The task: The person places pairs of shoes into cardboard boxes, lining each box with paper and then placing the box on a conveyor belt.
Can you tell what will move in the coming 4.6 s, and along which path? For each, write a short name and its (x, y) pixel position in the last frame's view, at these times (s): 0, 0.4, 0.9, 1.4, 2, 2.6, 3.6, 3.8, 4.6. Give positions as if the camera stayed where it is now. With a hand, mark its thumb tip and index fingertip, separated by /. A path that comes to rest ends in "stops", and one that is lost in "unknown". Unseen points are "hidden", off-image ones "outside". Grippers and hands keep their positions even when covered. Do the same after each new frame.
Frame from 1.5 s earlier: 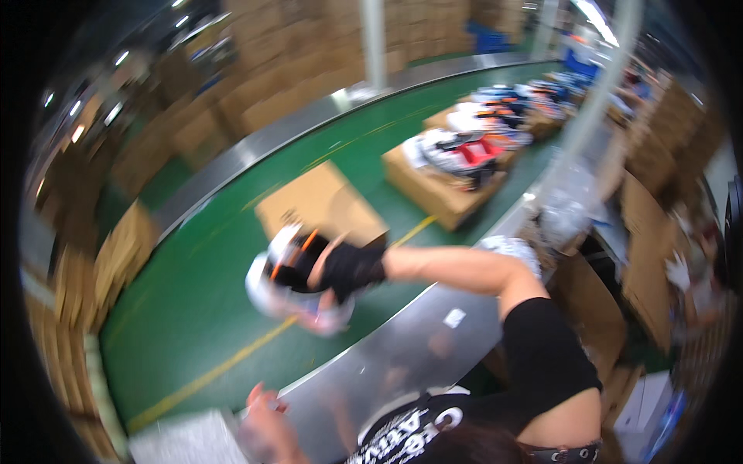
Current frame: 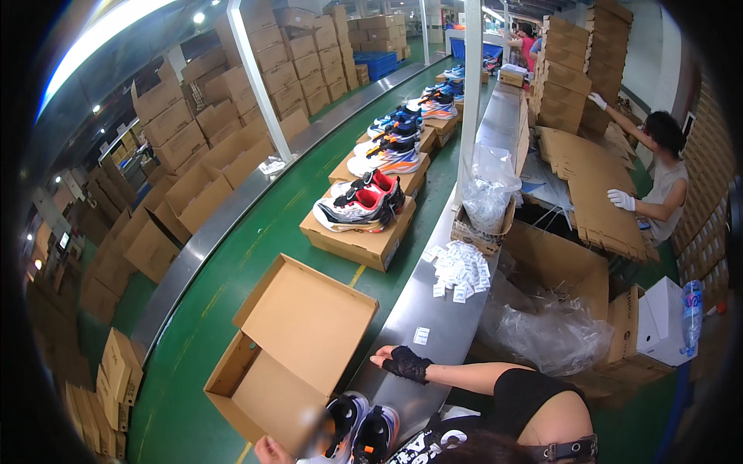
white, orange and black sneaker: (376, 436) (376, 436) (376, 436) (376, 436) (376, 436) (374, 444) (214, 324) (231, 330) (260, 417)
white patterned tissue paper sheet: hidden hidden hidden (221, 449) (286, 336) (272, 321) (252, 422) (244, 378) (227, 398)
left hand: (271, 439)/(263, 439) (317, 416)/(307, 412) outside (224, 442)/(220, 436) (250, 456)/(231, 453) (259, 440)/(261, 433) outside outside outside
right hand: (373, 360)/(377, 360) (368, 384)/(371, 374) (333, 400)/(330, 388) (279, 448)/(243, 407) (347, 225)/(363, 213) (378, 444)/(373, 437) (222, 371)/(224, 358) (226, 332)/(231, 323) (260, 427)/(260, 415)

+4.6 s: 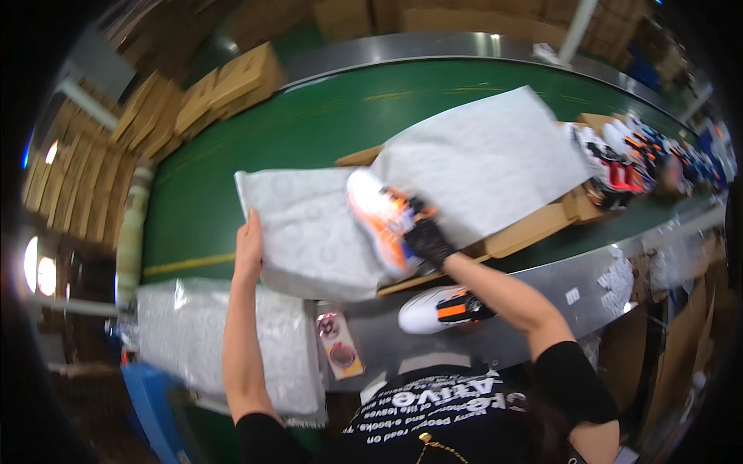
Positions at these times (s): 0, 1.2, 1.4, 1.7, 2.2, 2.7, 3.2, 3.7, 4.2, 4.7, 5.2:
white, orange and black sneaker: (446, 310) (437, 285) (425, 270) (358, 218) (394, 207) hidden hidden hidden hidden hidden hidden
brown cardboard shoebox: (464, 249) (464, 249) (464, 249) (464, 249) (403, 204) (381, 215) (397, 211) (253, 286) hidden hidden hidden
white patterned tissue paper sheet: (418, 186) (428, 204) (428, 204) (428, 204) (428, 204) hidden hidden hidden hidden hidden hidden
white, black and red sneaker: (598, 168) (598, 168) (598, 168) (598, 168) (598, 168) (598, 168) (598, 168) (598, 168) (598, 168) (598, 168) (534, 163)
white, black and red sneaker: (621, 171) (621, 171) (621, 171) (621, 171) (621, 171) (621, 171) (621, 171) (621, 171) (621, 171) (621, 171) (562, 153)
small white desiccant packet: (572, 296) (572, 296) (572, 296) (572, 296) (572, 296) (572, 296) (572, 296) (572, 296) (556, 288) (514, 306) (450, 327)
left hand: (256, 214)/(270, 221) (422, 317)/(416, 276) (410, 308)/(396, 269) (356, 257)/(338, 239) (385, 222)/(394, 231) (336, 239)/(340, 244) (311, 218)/(344, 219) (215, 349)/(214, 334) (218, 396)/(223, 390) (451, 297)/(460, 304) (434, 319)/(434, 312)
right hand: (395, 235)/(403, 224) (464, 302)/(467, 304) (464, 299)/(462, 297) (471, 285)/(472, 272) (463, 249)/(462, 244) (441, 258)/(418, 243) (496, 212)/(495, 179) (463, 303)/(460, 291) (550, 293)/(553, 283) (459, 322)/(465, 306) (562, 192)/(570, 182)

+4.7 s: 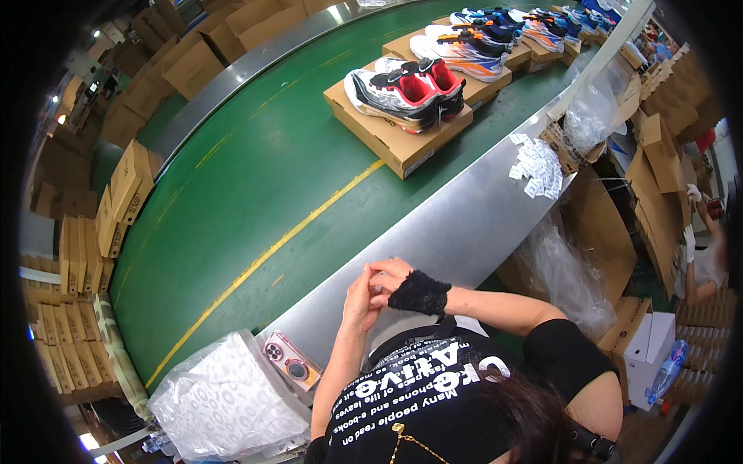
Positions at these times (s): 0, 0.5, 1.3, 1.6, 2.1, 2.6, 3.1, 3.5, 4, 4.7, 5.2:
white, black and red sneaker: (391, 100) (397, 97) (388, 302) (399, 299) stops
white, black and red sneaker: (420, 84) (426, 71) (378, 259) (374, 264) stops
brown cardboard shoebox: (397, 124) (397, 124) (397, 124) (399, 108) (387, 105) (380, 107) (371, 135) (336, 140) (343, 163) (337, 175) (356, 227)
small white desiccant packet: (432, 249) (371, 298) (357, 241) (354, 250) (341, 217) (325, 175) hidden hidden hidden hidden hidden
left hand: (362, 269)/(378, 270) (360, 296)/(360, 289) (346, 244)/(342, 235) (349, 249)/(346, 242) (328, 174)/(326, 173) (342, 154)/(326, 161) (360, 207)/(330, 195) (307, 233)/(287, 221) (279, 294)/(262, 289) (205, 348)/(199, 351) (223, 232)/(221, 219)
right hand: (382, 289)/(378, 271) (422, 116)/(430, 102) (433, 283)/(419, 265) (430, 160)/(415, 138) (386, 88)/(379, 67) (390, 115)/(365, 72) (373, 110)/(381, 80) (390, 145)/(398, 141) (343, 218)/(344, 212) (356, 269)/(339, 250) (273, 267)/(266, 227)

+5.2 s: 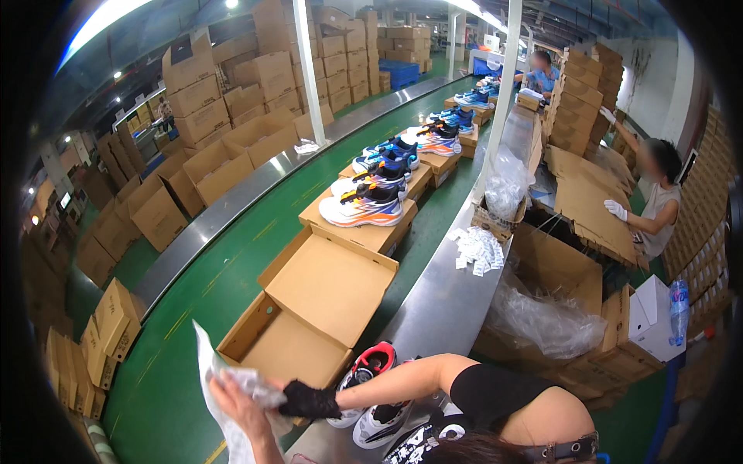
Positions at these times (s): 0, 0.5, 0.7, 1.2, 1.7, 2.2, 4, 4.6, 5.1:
white, black and red sneaker: (383, 421) (383, 421) (383, 421) (388, 418) (267, 335) (238, 346) hidden hidden hidden
white, black and red sneaker: (362, 378) (362, 378) (362, 378) (362, 378) (362, 378) (362, 378) (303, 454) (222, 416) (251, 389)
brown cardboard shoebox: (304, 319) (304, 319) (304, 319) (304, 319) (304, 319) (304, 319) (304, 319) (304, 319) (254, 365)
white patterned tissue paper sheet: (232, 400) (307, 293) (302, 302) (304, 309) (251, 334) (276, 301) (239, 396) stops
left hand: (230, 377)/(224, 367) (277, 408)/(256, 398) (242, 417)/(221, 425) (262, 407)/(265, 404) (232, 434)/(228, 431) (212, 443)/(207, 436) (325, 460)/(289, 446) (217, 412)/(222, 409) (234, 414)/(243, 406)
right hand: (276, 403)/(262, 372) (387, 219)/(397, 209) (402, 227)/(429, 206) (432, 392)/(420, 387) (298, 333)/(302, 337) (261, 352)/(260, 342) (326, 436)/(310, 435) (323, 418)/(300, 401) (316, 370)/(309, 354)

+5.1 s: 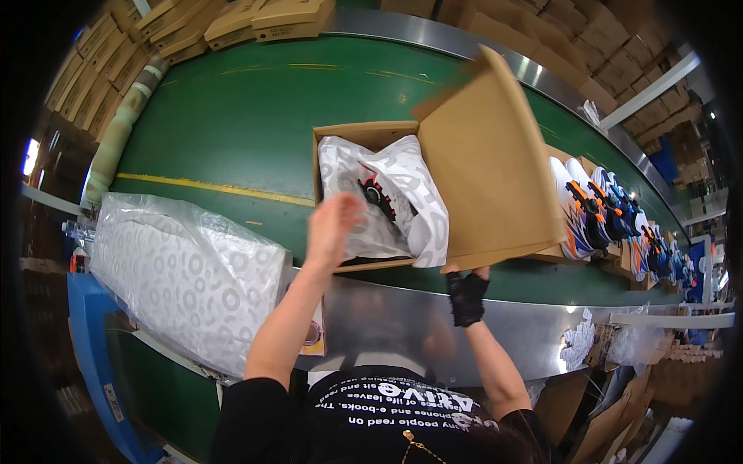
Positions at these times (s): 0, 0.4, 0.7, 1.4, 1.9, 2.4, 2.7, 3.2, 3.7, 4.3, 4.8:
brown cardboard shoebox: (418, 191) (366, 198) (406, 210) (458, 246) (473, 264) outside outside (173, 437) hidden hidden hidden
white, orange and black sneaker: (574, 211) (574, 211) (574, 211) (574, 211) (574, 211) (574, 211) (574, 211) (574, 211) (574, 211) (516, 186) (473, 243)
white, orange and black sneaker: (594, 206) (594, 206) (594, 206) (594, 206) (594, 206) (594, 206) (594, 206) (594, 206) (594, 206) (585, 202) (547, 238)
left hand: (337, 198)/(350, 199) (312, 204)/(322, 216) (345, 184)/(355, 190) (393, 249)/(375, 236) (365, 238)/(394, 234) (213, 401)/(255, 361) (203, 452)/(228, 413) (172, 436)/(168, 407) (209, 276)/(220, 262) (230, 310)/(241, 305) (316, 268)/(318, 259)
right hand: (450, 261)/(463, 244) (417, 258)/(405, 239) (469, 250)/(453, 219) (433, 312)/(444, 288) (547, 265)/(552, 239) (456, 346)/(445, 327) (386, 383)/(341, 397) (407, 334)/(395, 319) (543, 234)/(557, 216) (549, 233)/(563, 212) (515, 286)/(523, 273)

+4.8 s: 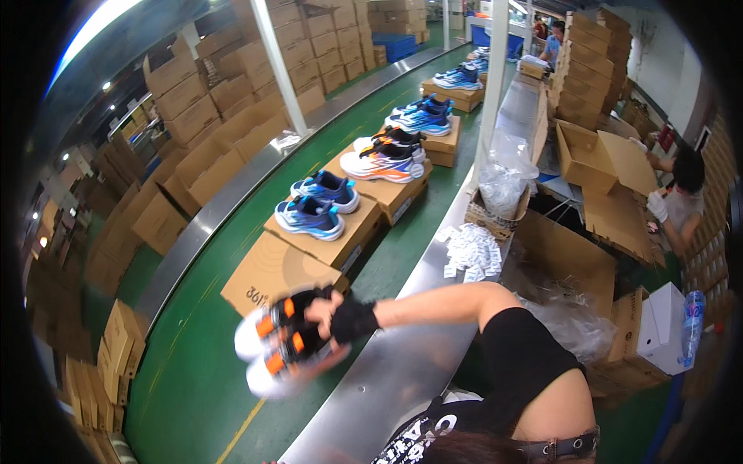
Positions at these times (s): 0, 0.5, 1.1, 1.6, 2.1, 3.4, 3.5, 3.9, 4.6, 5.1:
white, orange and black sneaker: (296, 362) (398, 405) stops
white, orange and black sneaker: (282, 322) (386, 371) stops
brown cardboard shoebox: (279, 278) (290, 289) (298, 315) (285, 335) (288, 327) stops
small white desiccant packet: hidden hidden hidden hidden hidden (435, 307) (431, 303) (387, 330) (288, 380) hidden
white patterned tissue paper sheet: hidden hidden hidden hidden hidden hidden hidden hidden outside (215, 391)
left hand: outside/(264, 461) (283, 325)/(260, 321) (273, 364)/(263, 361) (277, 382)/(259, 371) (276, 386)/(260, 376) (267, 418)/(268, 413) (273, 407)/(270, 405) (267, 424)/(266, 425) outside (226, 336)/(221, 334)
right hand: (339, 348)/(328, 338) (429, 386)/(421, 380) (346, 350)/(328, 315) (332, 366)/(314, 328) (332, 315)/(328, 284) (442, 304)/(442, 300) (441, 300)/(439, 295) (414, 281)/(409, 268) (269, 343)/(262, 339) (273, 325)/(275, 304)

